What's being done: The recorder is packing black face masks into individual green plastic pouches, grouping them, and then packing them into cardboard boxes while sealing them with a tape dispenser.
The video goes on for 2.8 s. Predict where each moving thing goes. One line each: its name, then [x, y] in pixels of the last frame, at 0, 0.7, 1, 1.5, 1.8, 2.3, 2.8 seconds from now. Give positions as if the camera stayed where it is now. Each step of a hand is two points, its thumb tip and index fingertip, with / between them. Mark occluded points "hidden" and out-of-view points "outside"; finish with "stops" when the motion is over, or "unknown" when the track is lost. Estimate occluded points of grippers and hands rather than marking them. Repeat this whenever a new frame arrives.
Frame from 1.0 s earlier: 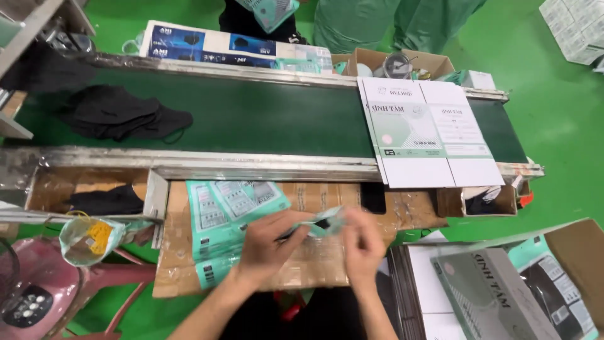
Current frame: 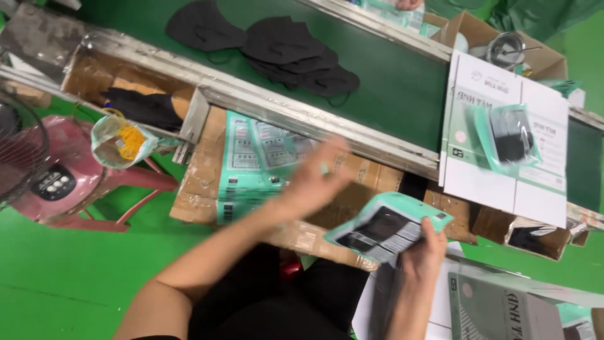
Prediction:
green pouch filled with black masks: [387, 229] [387, 184] stops
stack of black face masks: [298, 57] [369, 188] [331, 197] [325, 196] [355, 187] [319, 177] [261, 178]
empty green plastic pouch: [283, 151] [283, 151] [283, 151] [283, 151] [284, 136] [248, 132] [218, 136]
left hand: [348, 173]/[345, 147] [348, 191]/[369, 181] [319, 233]/[314, 172] [313, 204]/[308, 174] [295, 166]/[294, 150] [252, 173]/[252, 166] [251, 160]/[261, 162]
right hand: [424, 219]/[425, 211] [372, 202]/[398, 173] [324, 222]/[341, 189] [328, 213]/[336, 193] [368, 193]/[368, 183] [339, 179]/[337, 170] [282, 172]/[276, 167]

